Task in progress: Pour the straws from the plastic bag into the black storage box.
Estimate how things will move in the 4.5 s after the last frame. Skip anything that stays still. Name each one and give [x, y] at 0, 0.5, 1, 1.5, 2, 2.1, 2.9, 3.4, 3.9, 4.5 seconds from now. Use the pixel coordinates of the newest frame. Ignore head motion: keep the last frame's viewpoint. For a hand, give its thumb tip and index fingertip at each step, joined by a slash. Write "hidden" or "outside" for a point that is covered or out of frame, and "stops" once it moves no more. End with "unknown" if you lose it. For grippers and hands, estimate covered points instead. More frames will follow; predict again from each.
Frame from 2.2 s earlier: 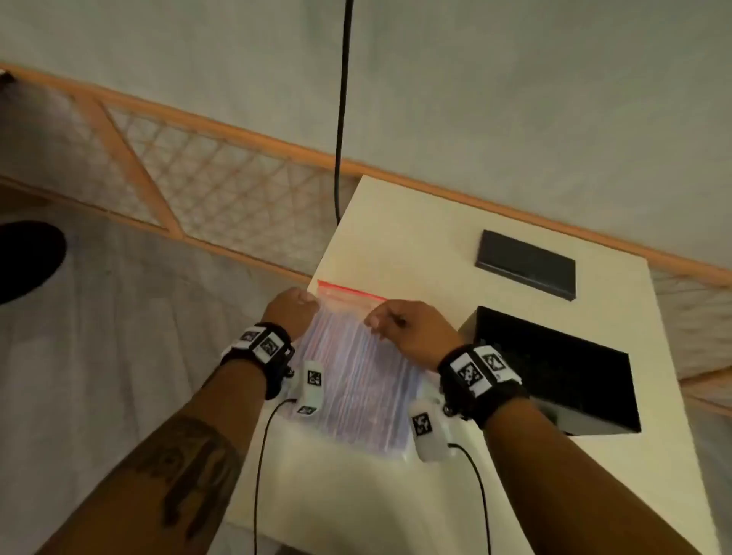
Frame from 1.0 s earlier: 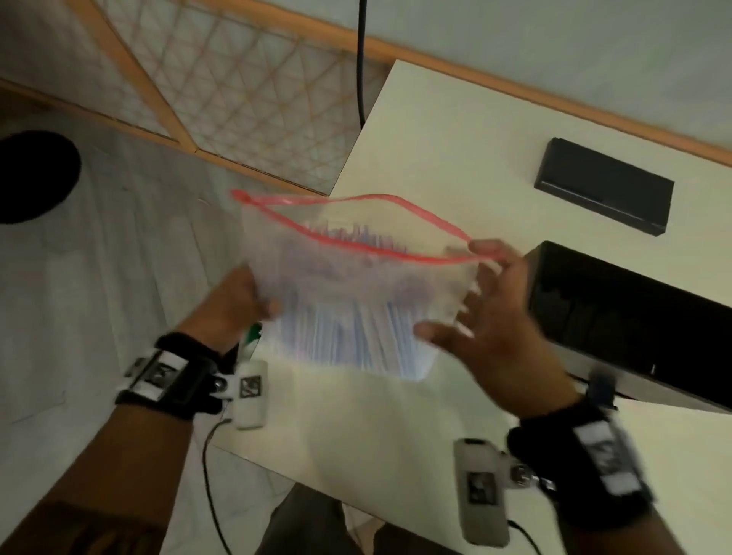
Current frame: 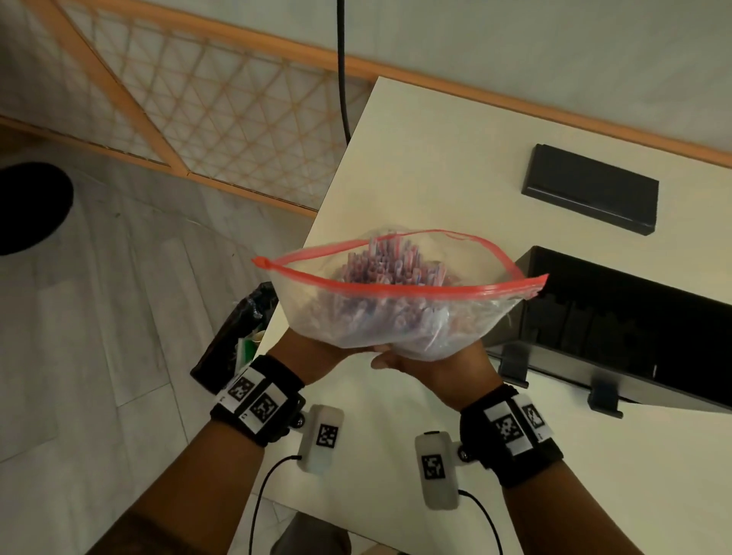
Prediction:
clear plastic bag with red zipper: [395, 300] [391, 308] [387, 315] [398, 315] [545, 266] [567, 272] [660, 317] [690, 324] [702, 339] [691, 336]
bundle of pink and blue striped straws: [389, 292] [389, 294] [389, 296] [396, 284] [505, 260] [517, 270] [585, 294] [604, 313] [611, 327] [611, 325]

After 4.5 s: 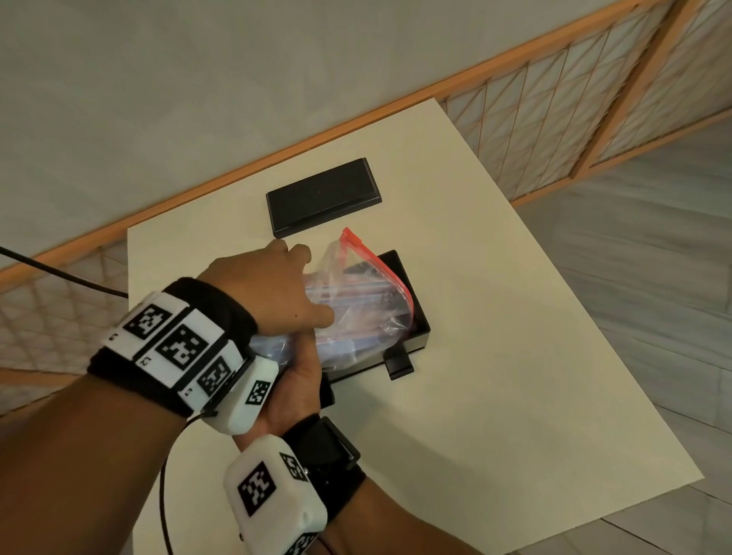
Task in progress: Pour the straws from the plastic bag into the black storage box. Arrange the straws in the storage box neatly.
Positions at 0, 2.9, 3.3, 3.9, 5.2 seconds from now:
clear plastic bag with red zipper: [347, 315] [44, 414] [99, 442] [147, 466] [139, 470]
bundle of pink and blue striped straws: [347, 318] [313, 325] stops
left hand: [331, 315]/[305, 266] outside unknown

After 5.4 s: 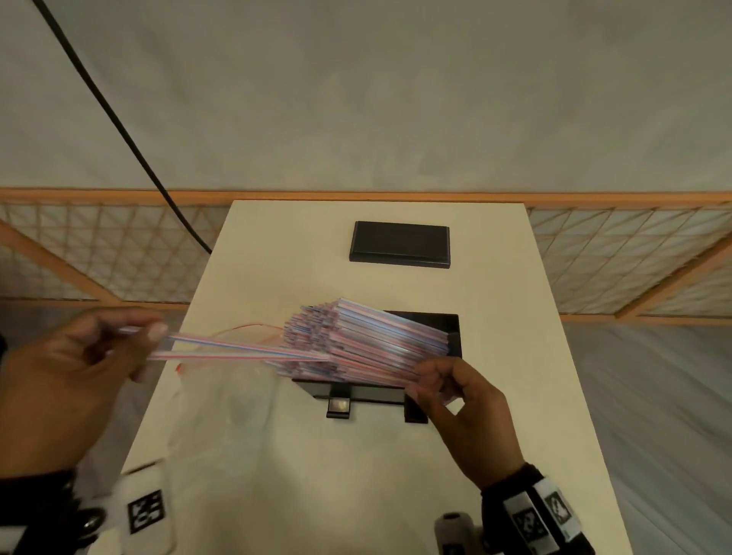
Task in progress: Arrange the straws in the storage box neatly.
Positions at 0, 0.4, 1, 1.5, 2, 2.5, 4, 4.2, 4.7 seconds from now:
bundle of pink and blue striped straws: [366, 343] [375, 349] [353, 343] [359, 344] [358, 348] stops
left hand: [158, 320]/[158, 319] [379, 326]/[376, 317] [291, 297]/[308, 288] [318, 305]/[330, 291] [318, 315]/[328, 295] [309, 306]/[331, 302] [289, 291]/[319, 287] [288, 290]/[322, 286] [290, 319]/[316, 301]
right hand: [413, 395]/[418, 381] [453, 361]/[454, 351] [350, 393]/[381, 296] [349, 393]/[377, 298] [354, 398]/[359, 309] [368, 398]/[352, 320] [347, 395]/[340, 323] [338, 388]/[349, 324] [349, 398]/[353, 327]

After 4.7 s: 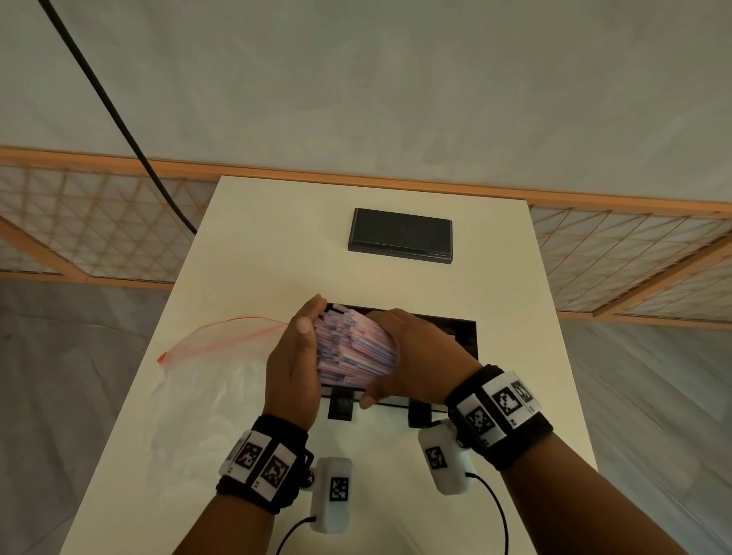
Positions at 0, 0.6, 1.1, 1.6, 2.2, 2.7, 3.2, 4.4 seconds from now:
bundle of pink and blue striped straws: [357, 349] [358, 353] [357, 352] [354, 354] [359, 359] [375, 361] [381, 358] [370, 368]
black storage box: [393, 363] [395, 368] [395, 368] [395, 368] [395, 368] [404, 376] stops
left hand: [299, 320]/[322, 297] [304, 324]/[323, 297] [303, 323]/[324, 296] [302, 324]/[323, 296] [308, 328]/[330, 302] [313, 339]/[330, 315] [326, 342]/[343, 315] [319, 338]/[339, 303]
right hand: [357, 404]/[360, 326] [358, 406]/[347, 330] [356, 398]/[338, 337] [349, 398]/[332, 341] [355, 404]/[346, 345] [380, 428]/[386, 330] [359, 428]/[361, 337] [367, 407]/[349, 360]

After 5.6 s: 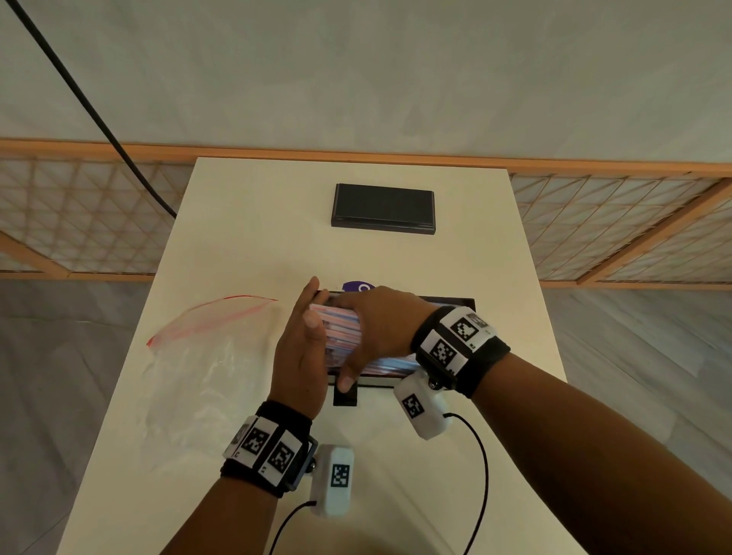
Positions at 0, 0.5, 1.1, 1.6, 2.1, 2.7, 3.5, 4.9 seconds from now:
bundle of pink and blue striped straws: [345, 338] [352, 335] [390, 333] [376, 329] [374, 331] [367, 339] [358, 350] [383, 338]
black storage box: [395, 346] [397, 347] [403, 349] [404, 349] [404, 351] [400, 354] [399, 360] [401, 361]
left hand: [310, 311]/[316, 280] [308, 317]/[312, 288] [330, 325]/[328, 288] [336, 323]/[330, 289] [343, 323]/[325, 286] [329, 327]/[319, 294] [320, 344]/[323, 307] [307, 352]/[320, 312]
right hand: [335, 385]/[322, 319] [334, 388]/[332, 304] [355, 404]/[357, 321] [351, 402]/[339, 346] [347, 397]/[323, 346] [338, 399]/[322, 354] [343, 411]/[324, 362] [338, 419]/[332, 371]

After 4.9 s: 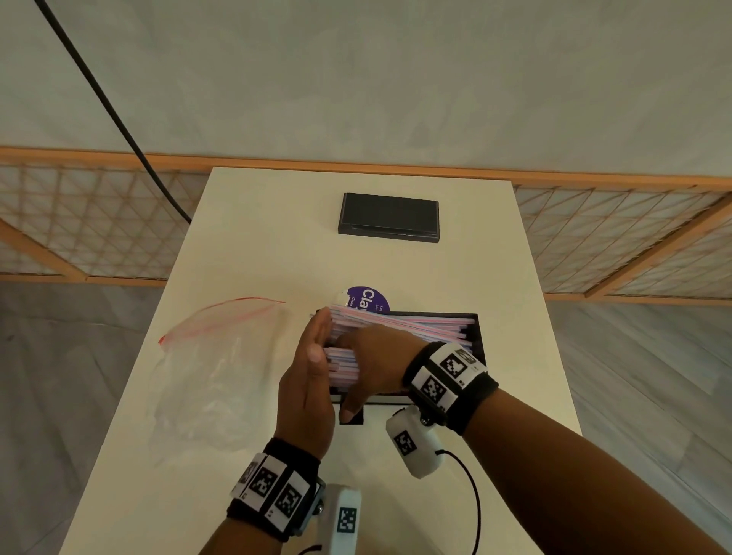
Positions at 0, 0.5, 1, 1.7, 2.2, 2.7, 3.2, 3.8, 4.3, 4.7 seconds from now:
bundle of pink and blue striped straws: [383, 338] [401, 343] [406, 348] [393, 353] [385, 354] [388, 354] [398, 361] [396, 361] [397, 354] [395, 354]
left hand: [309, 347]/[323, 311] [315, 349]/[333, 316] [316, 347]/[333, 316] [346, 335]/[341, 305] [366, 349]/[352, 330] [381, 351]/[355, 337] [375, 381]/[373, 332] [369, 382]/[374, 333] [359, 368]/[374, 328] [408, 383]/[375, 323]
right hand: [339, 415]/[334, 369] [335, 418]/[331, 368] [335, 405]/[335, 346] [370, 390]/[402, 323] [374, 369]/[394, 336] [384, 373]/[399, 323] [423, 385]/[409, 324] [424, 381]/[413, 332] [422, 382]/[417, 332] [400, 380]/[408, 329]

